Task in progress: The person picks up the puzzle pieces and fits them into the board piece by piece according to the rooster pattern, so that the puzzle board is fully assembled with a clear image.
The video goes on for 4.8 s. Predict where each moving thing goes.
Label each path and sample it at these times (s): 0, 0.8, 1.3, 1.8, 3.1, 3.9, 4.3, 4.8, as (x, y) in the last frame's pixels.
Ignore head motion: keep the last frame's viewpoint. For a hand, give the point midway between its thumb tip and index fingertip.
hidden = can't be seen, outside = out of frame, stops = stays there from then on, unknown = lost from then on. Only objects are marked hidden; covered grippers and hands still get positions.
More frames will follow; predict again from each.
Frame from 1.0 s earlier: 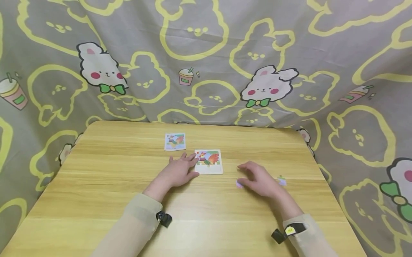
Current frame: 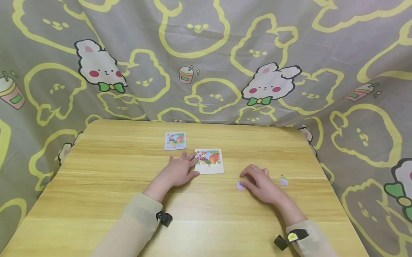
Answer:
lavender corner puzzle piece: (240, 185) (241, 182) (240, 182) (242, 181) (226, 171) (209, 167) (205, 167) (201, 166)
right hand: (241, 182) (240, 184) (239, 183) (241, 181) (225, 171) (209, 168) (205, 168) (201, 168)

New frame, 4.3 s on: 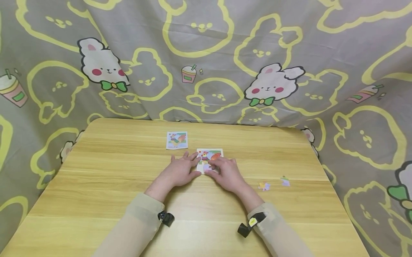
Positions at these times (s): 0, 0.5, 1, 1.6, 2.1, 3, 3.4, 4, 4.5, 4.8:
right hand: (206, 169) (203, 168) (204, 168) (204, 169) (205, 169) (207, 169) (222, 170) (240, 173) (254, 177) (259, 179)

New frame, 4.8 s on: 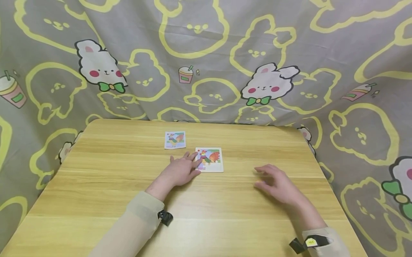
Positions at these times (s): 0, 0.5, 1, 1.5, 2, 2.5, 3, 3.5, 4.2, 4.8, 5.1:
orange and lavender puzzle piece: (262, 185) (262, 185) (263, 184) (263, 183) (263, 184) (260, 184) (259, 183) (253, 176) (237, 169) (223, 164) (215, 166)
right hand: (256, 178) (260, 183) (263, 185) (264, 185) (265, 187) (262, 184) (259, 184) (253, 177) (237, 171) (223, 167) (215, 167)

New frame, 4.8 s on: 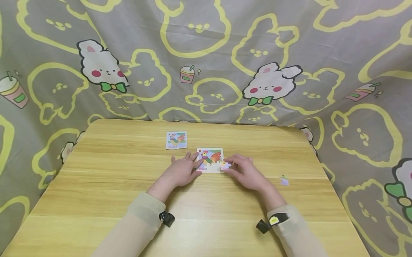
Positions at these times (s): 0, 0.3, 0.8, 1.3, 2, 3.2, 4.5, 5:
orange and lavender puzzle piece: (224, 165) (217, 166) (211, 166) stops
right hand: (224, 167) (217, 167) (212, 167) (210, 166) (212, 166) (213, 167) (224, 168) (251, 171)

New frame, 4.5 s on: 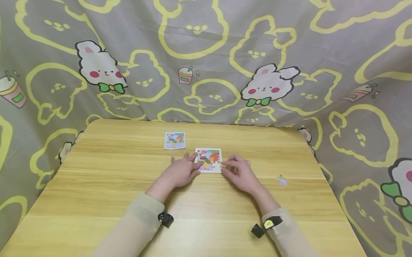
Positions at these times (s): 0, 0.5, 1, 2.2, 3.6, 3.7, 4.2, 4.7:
green and lavender puzzle piece: (282, 181) hidden hidden (282, 181) (263, 172) (260, 171) (244, 170) (230, 167)
right hand: (222, 169) (249, 171) (269, 175) (284, 183) (266, 173) (263, 173) (246, 172) (231, 169)

